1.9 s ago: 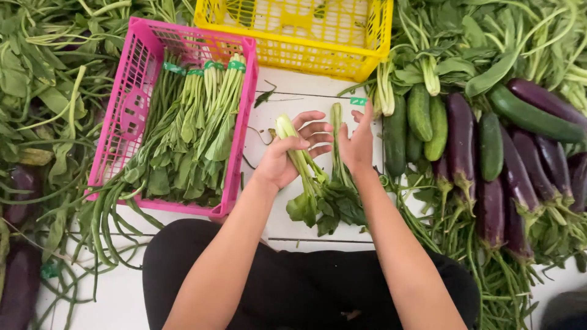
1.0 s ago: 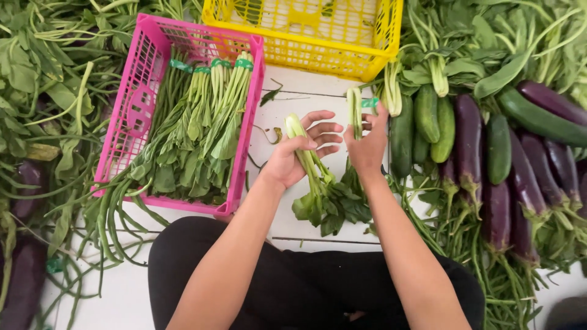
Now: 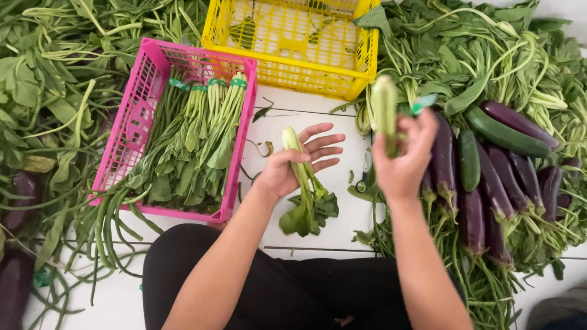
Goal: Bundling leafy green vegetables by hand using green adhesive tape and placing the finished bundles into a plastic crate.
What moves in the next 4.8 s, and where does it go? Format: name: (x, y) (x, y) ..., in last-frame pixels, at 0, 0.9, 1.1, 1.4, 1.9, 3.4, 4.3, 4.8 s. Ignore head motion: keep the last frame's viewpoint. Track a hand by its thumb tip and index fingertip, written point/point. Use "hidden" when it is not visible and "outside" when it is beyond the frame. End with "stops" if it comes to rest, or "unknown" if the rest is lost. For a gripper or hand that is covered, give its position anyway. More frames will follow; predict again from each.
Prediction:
strip of green tape: (421, 105) (336, 152) (333, 151) (334, 154) (339, 151) (349, 148) (342, 160) (343, 160)
left hand: (306, 160)/(330, 125) (310, 163)/(325, 131) (298, 144)/(323, 128) (279, 127)/(318, 139) (284, 129)/(319, 138) (275, 123)/(308, 110) (280, 127)/(327, 128) (274, 127)/(305, 115)
right hand: (379, 130)/(418, 100) (319, 168)/(336, 148) (316, 170)/(331, 149) (318, 169)/(331, 151) (321, 167)/(339, 152) (327, 169)/(350, 151) (317, 176)/(341, 162) (313, 179)/(339, 159)

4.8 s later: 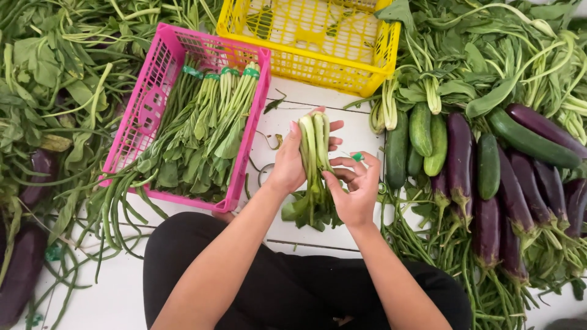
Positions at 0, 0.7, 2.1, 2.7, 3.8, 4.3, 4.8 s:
bunch of leafy greens: (316, 171) (319, 169) (330, 180) stops
strip of green tape: (357, 156) (369, 159) (347, 146) (343, 143) (343, 151) stops
left hand: (288, 118)/(321, 107) (302, 124)/(339, 128) (313, 133)/(343, 156) (309, 131)/(341, 154) (319, 140)/(348, 162) (319, 146)/(349, 155) (318, 142)/(352, 154)
right hand: (325, 173)/(353, 154) (351, 161)/(378, 150) (359, 158)/(358, 147) (354, 158)/(356, 144) (361, 148)/(365, 143) (368, 148)/(369, 146) (365, 149)/(363, 148)

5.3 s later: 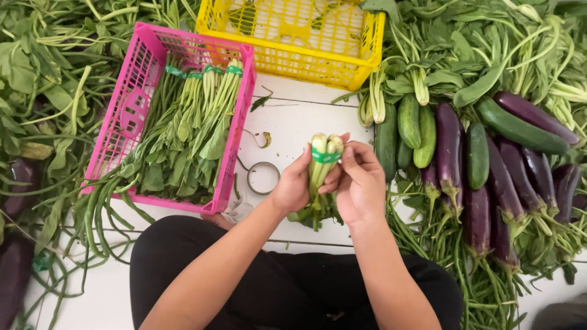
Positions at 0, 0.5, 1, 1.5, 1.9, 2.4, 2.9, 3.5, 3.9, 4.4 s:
bunch of leafy greens: (318, 181) (320, 182) (320, 187) (325, 188) (305, 175) (302, 188) (345, 166) (352, 167) (352, 172) (301, 156)
strip of green tape: (326, 156) (328, 166) (325, 179) (336, 171) (300, 130) (301, 122) (376, 96) (383, 98) (387, 95) (330, 53)
left hand: (301, 139)/(345, 146) (309, 142)/(353, 149) (314, 155)/(346, 173) (317, 150)/(351, 166) (282, 127)/(312, 138) (282, 124)/(316, 130) (330, 151)/(343, 153) (334, 169)/(337, 169) (336, 168)/(348, 187) (281, 151)/(288, 136)
right hand: (351, 149)/(346, 149) (343, 157)/(337, 155) (340, 174)/(338, 150) (340, 171)/(351, 139) (314, 195)/(306, 189) (298, 208)/(286, 198) (341, 165)/(343, 147) (360, 152)/(348, 145) (365, 149)/(350, 143) (317, 110)/(306, 108)

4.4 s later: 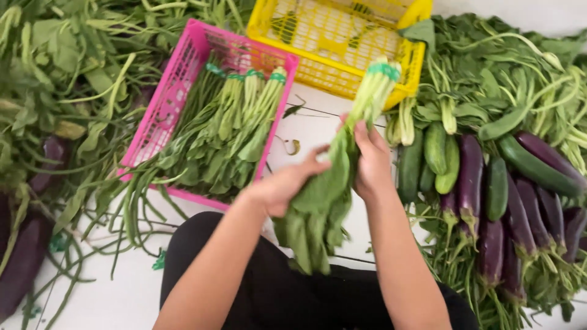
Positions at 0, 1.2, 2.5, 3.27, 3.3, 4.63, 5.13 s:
bunch of leafy greens: (339, 165) (225, 98) (220, 99) (223, 106) (225, 104) (217, 118) (217, 118)
strip of green tape: (383, 71) (248, 51) (240, 54) (240, 55) (240, 54) (241, 61) (241, 61)
left hand: (325, 159)/(326, 145) (210, 141)/(209, 101) (221, 127)/(205, 98) (227, 130)/(217, 122) (228, 129)/(217, 119) (352, 201)/(348, 204) (355, 202)/(351, 204)
right hand: (361, 123)/(347, 119) (213, 81)/(243, 81) (218, 84)/(223, 87) (280, 137)/(276, 130) (288, 142)/(284, 134) (360, 200)/(358, 199) (364, 198)/(362, 196)

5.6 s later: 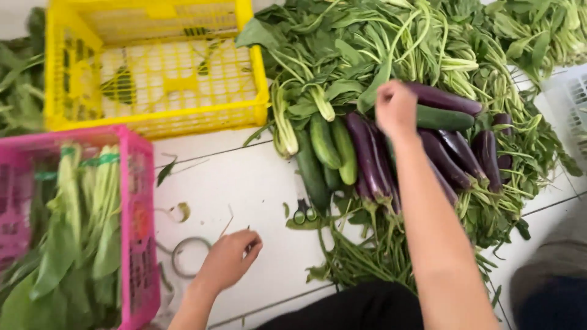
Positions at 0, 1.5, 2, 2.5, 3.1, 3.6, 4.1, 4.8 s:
small leafy green stalk: (429, 50) (437, 45) hidden hidden (385, 139) (269, 283) (218, 285) (230, 280)
long thin stem with leaf: (391, 53) (409, 76) (378, 84) (346, 92) (346, 92) (346, 92) (346, 92) (346, 102)
left hand: (256, 248)/(256, 249) (254, 245)/(254, 248) (255, 243)/(256, 247) (255, 245)/(256, 248) (253, 252)/(257, 256) (191, 246)/(246, 229) (190, 244)/(225, 212) (206, 231)/(237, 210)
right hand: (381, 101)/(375, 95) (505, 16)/(482, 23) unknown

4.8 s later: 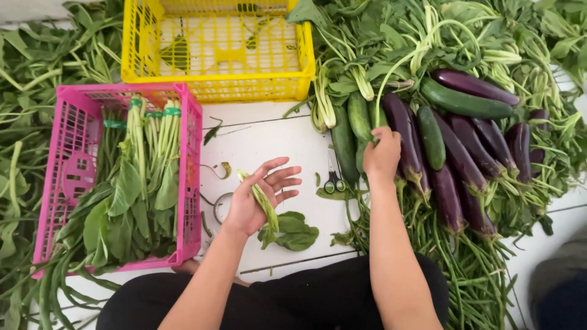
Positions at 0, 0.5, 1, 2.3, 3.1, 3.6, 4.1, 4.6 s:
long thin stem with leaf: (385, 81) (394, 34) (379, 42) hidden hidden hidden hidden hidden
leafy green stalk with pale base: (357, 71) (357, 71) (352, 69) (393, 65) (397, 67) (401, 69) (410, 70) (410, 68)
left hand: (260, 169)/(286, 157) (262, 169)/(286, 160) (262, 166)/(285, 159) (264, 168)/(288, 160) (270, 172)/(294, 166) (268, 171)/(290, 166) (271, 171)/(293, 167) (270, 170)/(295, 164)
right hand: (371, 147)/(373, 136) (439, 20)/(440, 7) (357, 93)/(364, 78) (391, 81)/(398, 75) (428, 99)/(424, 95) (419, 108)/(426, 97) (436, 74)/(433, 78) (430, 72)/(432, 59)

